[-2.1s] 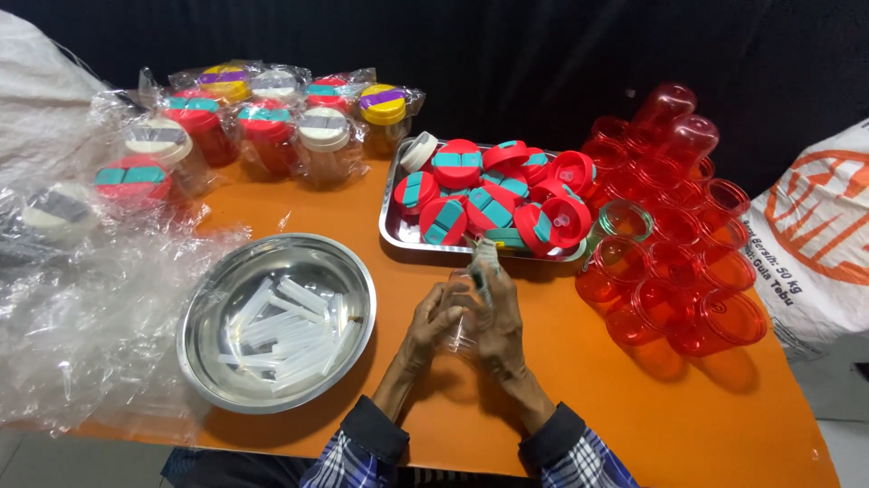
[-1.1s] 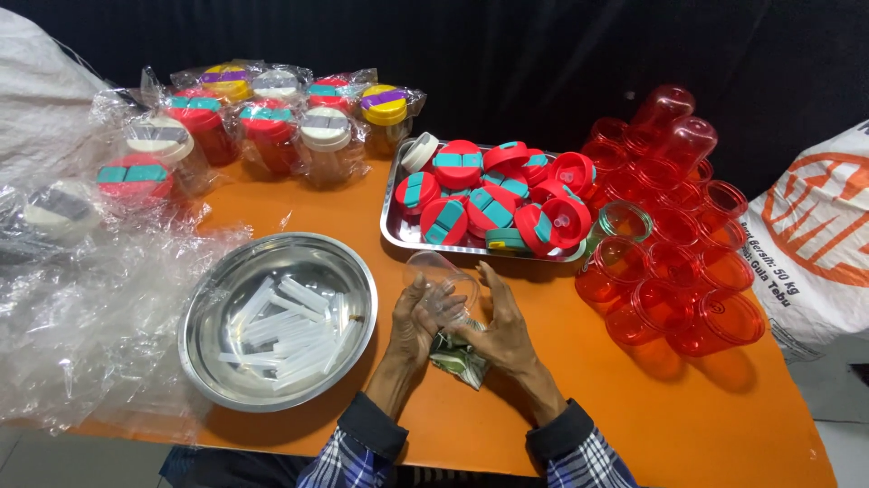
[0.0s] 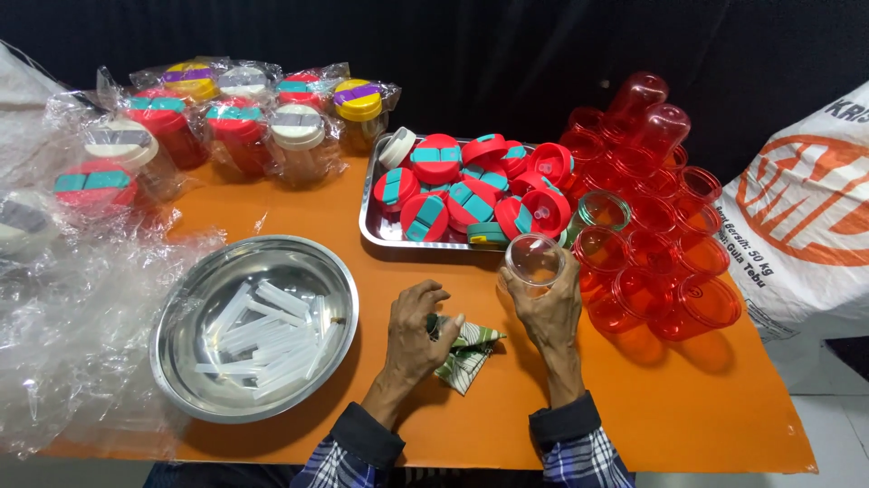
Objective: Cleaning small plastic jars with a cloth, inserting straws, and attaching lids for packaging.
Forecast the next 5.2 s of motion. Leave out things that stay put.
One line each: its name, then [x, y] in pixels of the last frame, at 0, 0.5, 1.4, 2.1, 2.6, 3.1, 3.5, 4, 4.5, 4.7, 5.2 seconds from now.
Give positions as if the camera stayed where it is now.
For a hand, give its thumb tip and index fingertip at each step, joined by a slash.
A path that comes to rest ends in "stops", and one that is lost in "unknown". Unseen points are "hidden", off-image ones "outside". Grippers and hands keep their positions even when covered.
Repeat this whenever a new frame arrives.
green and white patterned cloth: [464, 354] [470, 355] [429, 369] [438, 375] [430, 358] [472, 355] stops
red lid with teal flaps: [545, 211] [545, 211] [545, 211] [545, 211] [545, 211] [545, 211] [545, 211] [543, 202] [553, 192] [551, 190] [551, 175]
left hand: [463, 318]/[449, 299] [490, 352]/[470, 314] [441, 312]/[436, 318] [431, 306]/[433, 306] [416, 297]/[418, 283] [436, 282]/[437, 267] [492, 240]/[507, 218] [518, 243]/[526, 225] [519, 246]/[526, 223] [515, 259]/[529, 222] [504, 230]/[524, 203]
right hand: [504, 271]/[556, 247] [499, 275]/[560, 243] [461, 335]/[466, 325] [438, 307]/[448, 326] [423, 318]/[439, 324] [453, 322]/[456, 315] [554, 207]/[577, 189] [552, 208]/[567, 202] [563, 198]/[577, 190] [558, 200]/[572, 190] [563, 175]/[576, 166]

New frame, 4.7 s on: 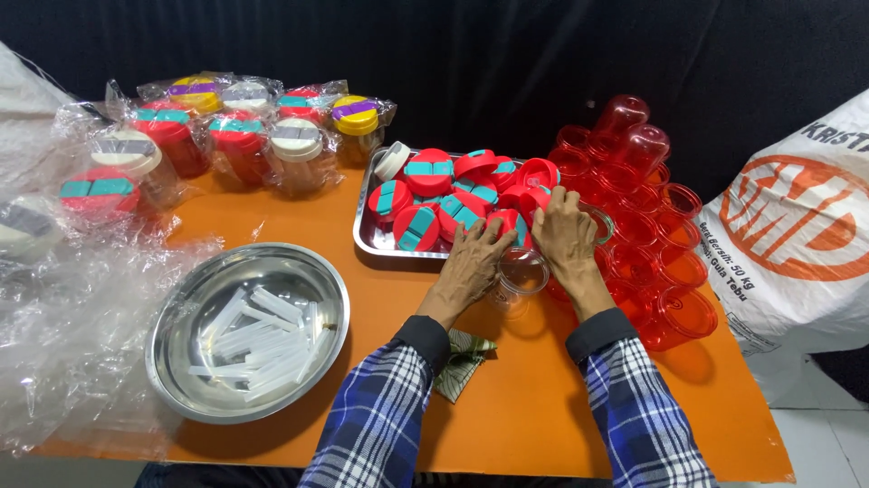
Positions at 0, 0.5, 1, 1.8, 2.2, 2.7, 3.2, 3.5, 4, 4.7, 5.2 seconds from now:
green and white patterned cloth: [462, 361] [462, 361] [462, 361] [452, 299] [393, 283] [383, 298] [404, 287] [399, 290] [396, 308] [404, 295] [400, 300]
red lid with teal flaps: [535, 205] [534, 191] [427, 292] [398, 299] [394, 305] [385, 296] [398, 300] [386, 291] [389, 294] [396, 301] [401, 299]
left hand: [500, 270]/[514, 235] [490, 242]/[508, 216] [402, 258]/[429, 261] [376, 274]/[397, 269] [376, 276]/[399, 270] [359, 273]/[386, 283] [373, 273]/[404, 274] [348, 274]/[387, 273] [353, 272]/[384, 276] [366, 278]/[397, 277] [385, 281]/[409, 288]
right hand: [541, 214]/[555, 205] [545, 191]/[557, 182] [438, 270]/[436, 271] [471, 305]/[467, 301] [396, 310]/[398, 288] [387, 334]/[406, 316] [396, 335]/[406, 283] [372, 346]/[393, 305] [404, 313]/[401, 307] [401, 333]/[413, 319] [404, 319]/[411, 306]

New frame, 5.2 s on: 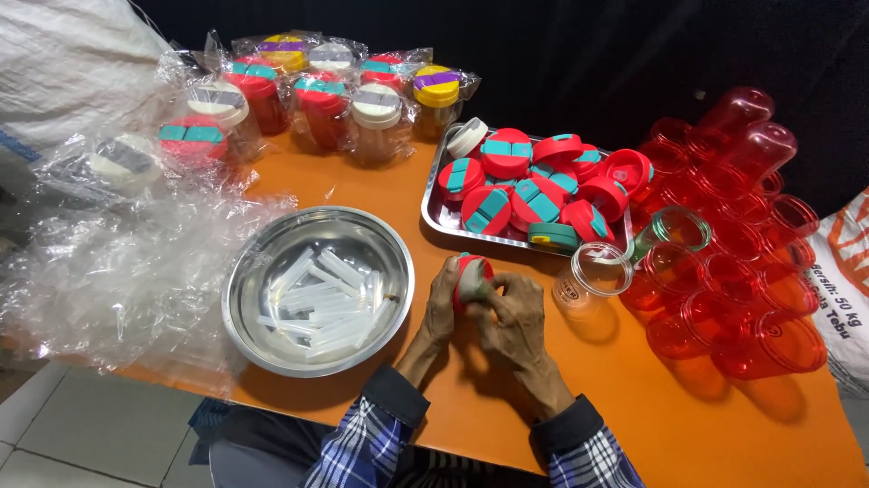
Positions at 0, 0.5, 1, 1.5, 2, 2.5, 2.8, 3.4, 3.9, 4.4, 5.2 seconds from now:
green and white patterned cloth: [474, 282] [501, 271] [492, 264] [493, 275] [495, 272] [447, 281] [489, 272] [485, 277] [471, 271] [482, 279] [469, 286]
left hand: [458, 261]/[479, 271] [476, 268]/[482, 255] [476, 270]/[487, 260] [470, 274]/[477, 262] [472, 272]/[475, 263] [447, 255]/[479, 255] [444, 255]/[483, 269] [442, 259]/[471, 264] [458, 263]/[476, 262] [438, 251]/[461, 257] [433, 255]/[470, 268]
right hand: [471, 303]/[479, 290] [477, 283]/[482, 287] [485, 278]/[507, 256] [507, 276]/[497, 253] [507, 281]/[501, 257] [450, 311]/[438, 286] [501, 270]/[487, 263] [493, 270]/[481, 255] [464, 289]/[458, 265] [473, 300]/[475, 277] [449, 315]/[460, 275]

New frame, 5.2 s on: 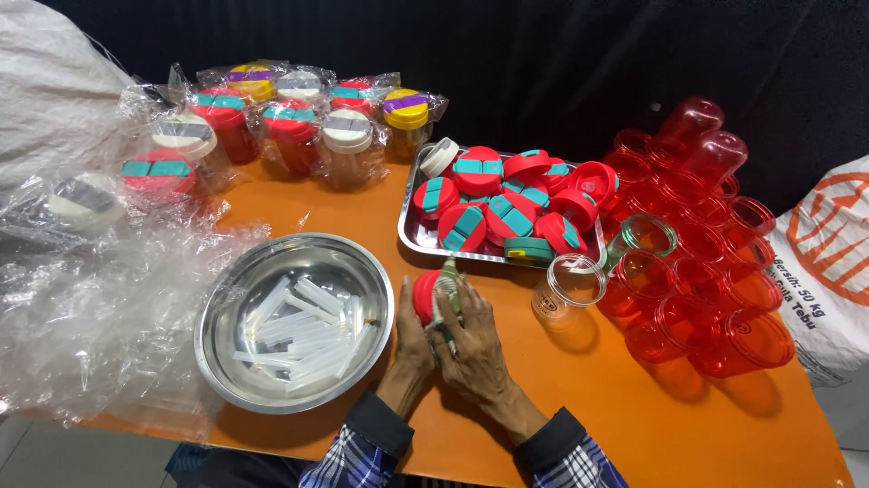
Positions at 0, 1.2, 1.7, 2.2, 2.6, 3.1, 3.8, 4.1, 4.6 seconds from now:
green and white patterned cloth: [447, 298] [548, 383] [557, 376] [579, 375] stops
red lid with teal flaps: [433, 297] [478, 328] [486, 330] [482, 330] [474, 333] [474, 333] [474, 333] [474, 333] [473, 316]
short translucent straw: hidden hidden hidden hidden hidden hidden hidden [456, 285] [489, 297]
left hand: [409, 270]/[446, 281] [508, 344]/[485, 302] [518, 353]/[492, 304] [479, 324]/[481, 301] [345, 358]/[339, 307] [339, 364]/[334, 328] [333, 358]/[332, 310] [381, 325]/[365, 299] [482, 351]/[474, 294]
right hand: [429, 329]/[436, 289] [560, 354]/[587, 392] [547, 397]/[568, 362] [503, 384]/[503, 362] [389, 327]/[369, 321] [358, 316]/[351, 308] [380, 290]/[379, 294] [454, 301]/[448, 291] [484, 303]/[483, 298]

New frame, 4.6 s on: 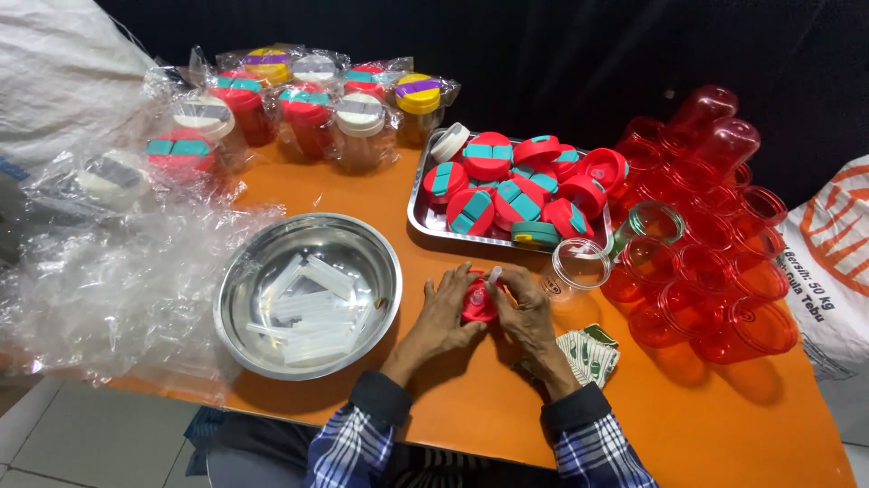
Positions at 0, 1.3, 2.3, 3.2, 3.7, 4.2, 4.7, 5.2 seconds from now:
green and white patterned cloth: [587, 355] [587, 355] [587, 355] [587, 355] [587, 355] [587, 355] [587, 355] [558, 359]
short translucent straw: [493, 278] [478, 277] stops
left hand: [485, 331]/[479, 276] [471, 297]/[472, 285] [473, 297]/[473, 288] [472, 291]/[472, 289] [473, 291]/[471, 288] [471, 298]/[471, 288] [490, 318]/[465, 261] [492, 327]/[462, 269]
right hand: [489, 283]/[487, 278] [472, 284]/[469, 270] [467, 285]/[473, 263] [470, 287]/[473, 283] [470, 285]/[474, 279] [464, 286]/[477, 265] [505, 288]/[503, 265] [534, 384]/[554, 344]

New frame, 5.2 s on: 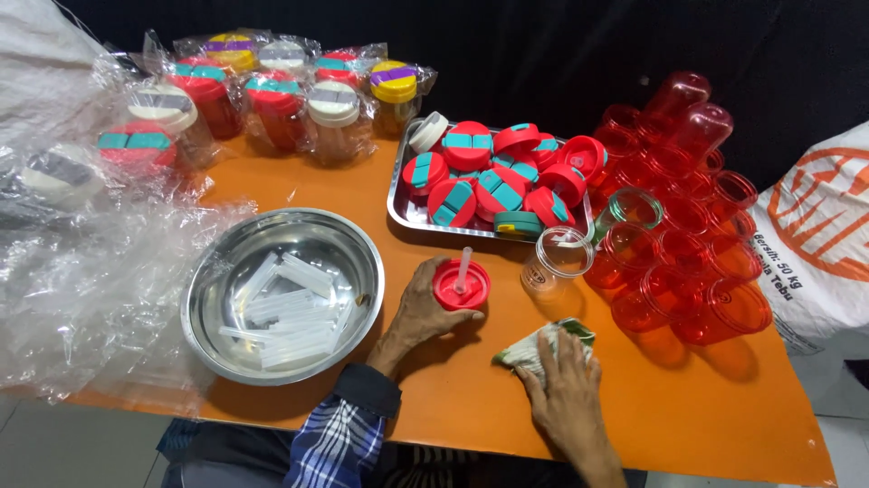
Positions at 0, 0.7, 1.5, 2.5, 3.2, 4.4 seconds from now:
green and white patterned cloth: [546, 346] [459, 277] [487, 254] [496, 274] [508, 265] [469, 252]
red lid with teal flaps: [460, 285] [450, 285] [446, 279] [446, 278] [443, 271] [449, 279]
short translucent straw: [463, 268] [481, 259] [464, 267] [474, 264] [467, 243] [483, 249]
left hand: [480, 316]/[448, 259] [468, 305]/[446, 253] [448, 278]/[441, 254] [432, 262]/[445, 256] [430, 262]/[431, 257] [443, 274]/[437, 259]
right hand: [523, 372]/[542, 331] [479, 294]/[473, 277] [493, 267]/[498, 247] [500, 262]/[494, 255] [514, 270]/[514, 257] [501, 271]/[483, 253]

